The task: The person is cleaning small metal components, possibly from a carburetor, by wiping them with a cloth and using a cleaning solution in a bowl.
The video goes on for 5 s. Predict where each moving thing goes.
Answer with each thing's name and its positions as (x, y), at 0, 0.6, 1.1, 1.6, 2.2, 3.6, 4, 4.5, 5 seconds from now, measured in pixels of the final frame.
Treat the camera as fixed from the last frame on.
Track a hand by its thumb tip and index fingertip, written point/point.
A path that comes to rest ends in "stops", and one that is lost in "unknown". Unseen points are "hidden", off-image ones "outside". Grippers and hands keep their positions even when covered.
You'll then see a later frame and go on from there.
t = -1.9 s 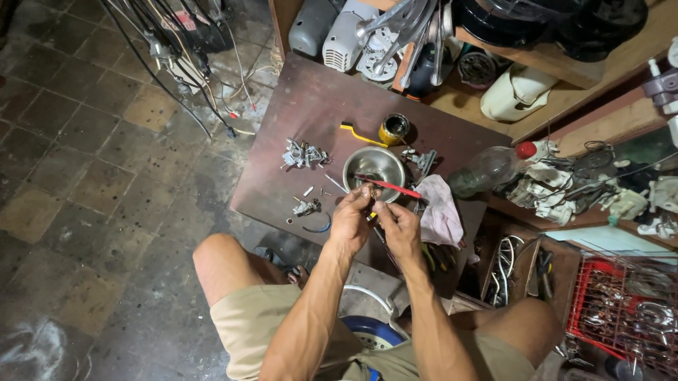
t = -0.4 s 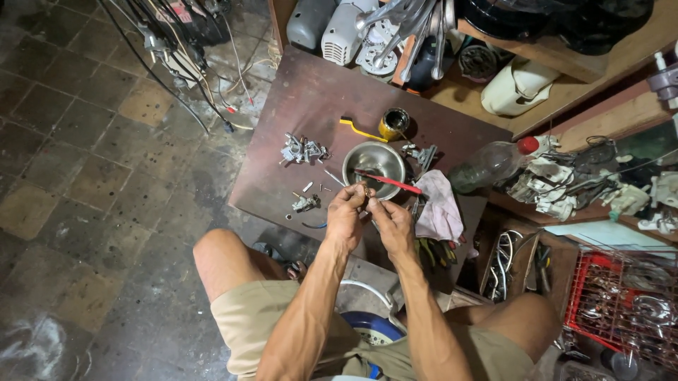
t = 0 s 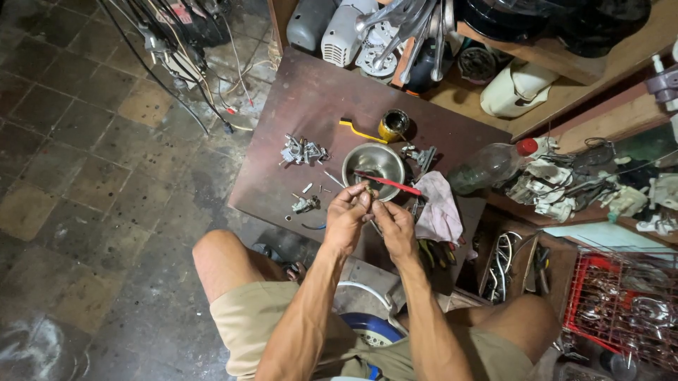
small brass valve core: (368, 189) (379, 196) (378, 196) (376, 201) (377, 200) (365, 179) (370, 179) stops
plastic bottle with red cap: (490, 166) (490, 166) (490, 166) (490, 166) (490, 166) (496, 159) (463, 175) (467, 174) (467, 168)
left hand: (368, 193)/(367, 184) (378, 200)/(376, 183) (375, 199)/(375, 183) (373, 205)/(376, 188) (372, 204)/(379, 189) (369, 185)/(368, 177) (375, 182)/(377, 176) (376, 187)/(379, 180) (380, 186)/(379, 179)
right hand: (372, 200)/(367, 213) (386, 203)/(377, 215) (386, 205)/(382, 219) (383, 204)/(380, 217) (385, 206)/(382, 215) (463, 169)/(512, 171) (451, 197)/(458, 154) (447, 186)/(432, 162) (447, 175)/(430, 158)

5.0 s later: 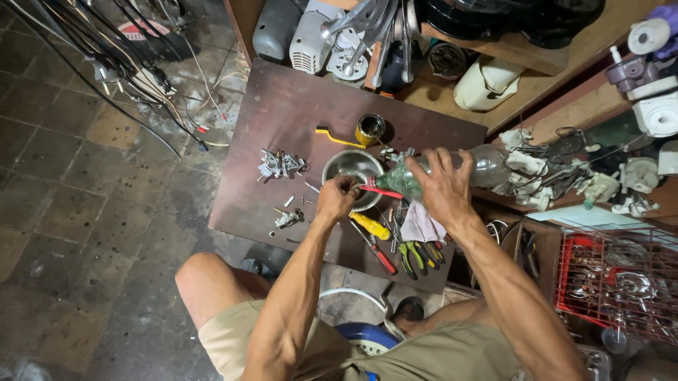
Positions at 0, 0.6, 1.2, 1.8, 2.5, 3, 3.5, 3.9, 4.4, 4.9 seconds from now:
plastic bottle with red cap: (440, 174) (443, 172) (431, 167) (464, 145) stops
pale pink cloth: (422, 223) (422, 223) (422, 223) (422, 223) (422, 223) (422, 223) (417, 221) (435, 220) (390, 291) (345, 322)
left hand: (360, 192)/(359, 185) (361, 194)/(360, 187) (358, 190)/(358, 184) (357, 178)/(357, 171) (361, 184)/(361, 186) (356, 176)/(356, 173) (352, 187)/(350, 186) (339, 187)/(343, 187) (388, 215)/(378, 203) (387, 253)/(389, 272)
right hand: (424, 178)/(405, 163) (426, 178)/(406, 162) (420, 188)/(442, 147) (438, 158)/(488, 146) (448, 218)/(464, 212) (437, 235)/(444, 228) (429, 209)/(431, 201) (446, 201)/(449, 196) (377, 221)/(402, 194) (390, 222)/(382, 226)

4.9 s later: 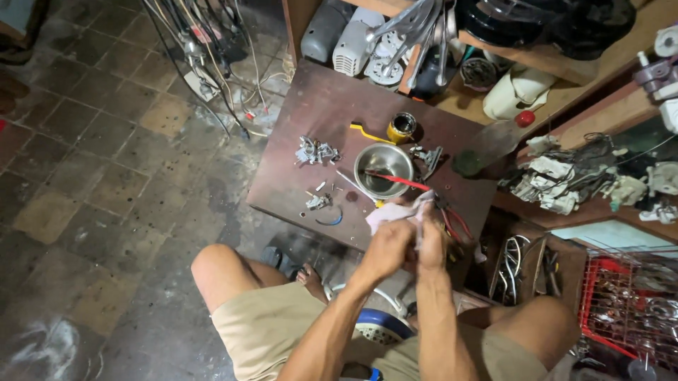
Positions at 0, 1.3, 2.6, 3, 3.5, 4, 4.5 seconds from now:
pale pink cloth: (398, 215) (398, 236) (393, 242) (396, 243) (399, 247) (406, 243) (395, 245)
left hand: (414, 227)/(415, 246) (389, 250)/(390, 242) (377, 238)/(376, 224) (374, 238)/(379, 225) (390, 248)/(383, 224) (381, 242)/(375, 221) (390, 245)/(388, 224)
right hand: (419, 200)/(410, 208) (397, 232)/(389, 235) (390, 244)/(388, 239) (402, 241)/(399, 237) (396, 239)/(396, 238) (415, 233)/(414, 231) (392, 242)/(393, 241)

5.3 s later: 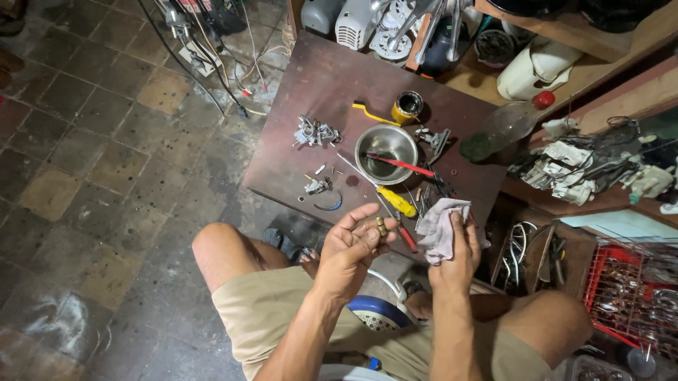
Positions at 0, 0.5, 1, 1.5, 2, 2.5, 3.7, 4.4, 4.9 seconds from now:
small brass valve core: (381, 226) (384, 225) (361, 214) (376, 223) (357, 208) (353, 182) (366, 152) (368, 150) (372, 153)
pale pink cloth: (441, 228) (398, 265) (415, 240) (384, 245) (431, 211) (455, 180) stops
thin wooden stick: hidden hidden hidden hidden hidden hidden (435, 84) (430, 101) (408, 151)
left hand: (378, 232)/(377, 206) (385, 232)/(381, 209) (358, 219)/(359, 205) (374, 227)/(371, 221) (354, 207)/(351, 200) (357, 190)/(348, 179) (368, 157)/(359, 153) (372, 154)/(357, 148) (374, 157)/(362, 153)
right hand: (454, 217)/(461, 210) (391, 236)/(387, 237) (423, 216)/(428, 213) (393, 234)/(386, 222) (440, 203)/(449, 194) (443, 158)/(450, 146) (447, 91)/(447, 87) (446, 111)/(447, 109) (442, 158)/(438, 158)

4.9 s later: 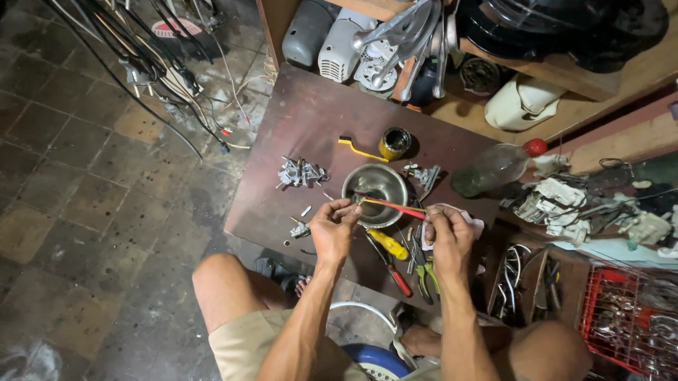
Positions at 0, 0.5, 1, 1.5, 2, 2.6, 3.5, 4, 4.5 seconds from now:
small brass valve core: (359, 202) (361, 204) (350, 210) (362, 237) (371, 280) (406, 265) (388, 258) (392, 257) (396, 257)
thin wooden stick: (396, 205) (399, 197) (411, 148) (409, 154) stops
metal valve body with blue wire: (301, 230) (301, 230) (301, 230) (301, 230) (301, 230) (301, 230) (321, 246) (349, 261) (373, 265)
left hand: (361, 208)/(349, 201) (363, 211)/(352, 204) (348, 213)/(347, 205) (360, 235)/(350, 212) (370, 273)/(363, 245) (296, 235)/(290, 223) (318, 245)/(313, 229) (341, 255)/(348, 237) (372, 283)/(369, 246)
right hand: (433, 212)/(429, 210) (435, 206)/(431, 207) (425, 154)/(427, 149) (381, 218)/(376, 211) (367, 276)/(364, 273) (414, 263)/(408, 261) (400, 260)/(394, 255) (403, 258)/(399, 253) (406, 257)/(405, 253)

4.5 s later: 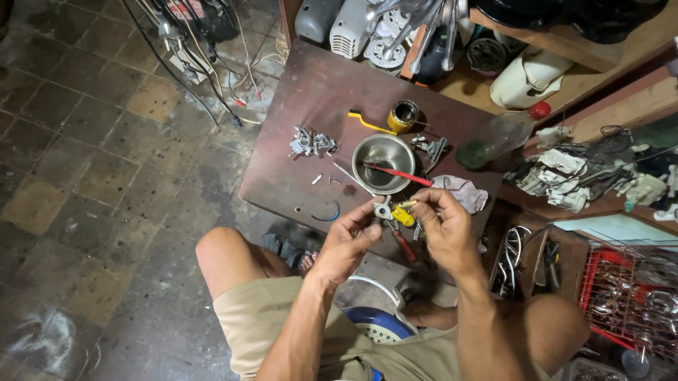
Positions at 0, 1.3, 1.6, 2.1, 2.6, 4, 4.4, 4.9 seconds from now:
small brass valve core: (407, 203) (394, 213) (403, 189) (333, 150) hidden hidden (328, 162) (328, 162)
metal valve body with blue wire: (385, 214) (390, 219) (357, 204) (307, 218) (305, 215) (306, 213) (306, 216) (328, 221)
red-handled screwdriver: (402, 241) (402, 241) (402, 241) (402, 241) (402, 241) (402, 241) (402, 241) (401, 227)
left hand: (383, 227)/(381, 196) (398, 248)/(385, 202) (370, 223)/(335, 177) (321, 237)/(288, 215) (317, 233)/(284, 211) (319, 230)/(288, 207) (316, 223)/(301, 207) (318, 212)/(316, 206)
right hand: (417, 203)/(416, 200) (400, 213)/(399, 207) (410, 190)/(409, 185) (332, 166)/(335, 163) (323, 165)/(329, 162) (322, 166)/(326, 155) (393, 235)/(393, 234) (394, 243)/(399, 232)

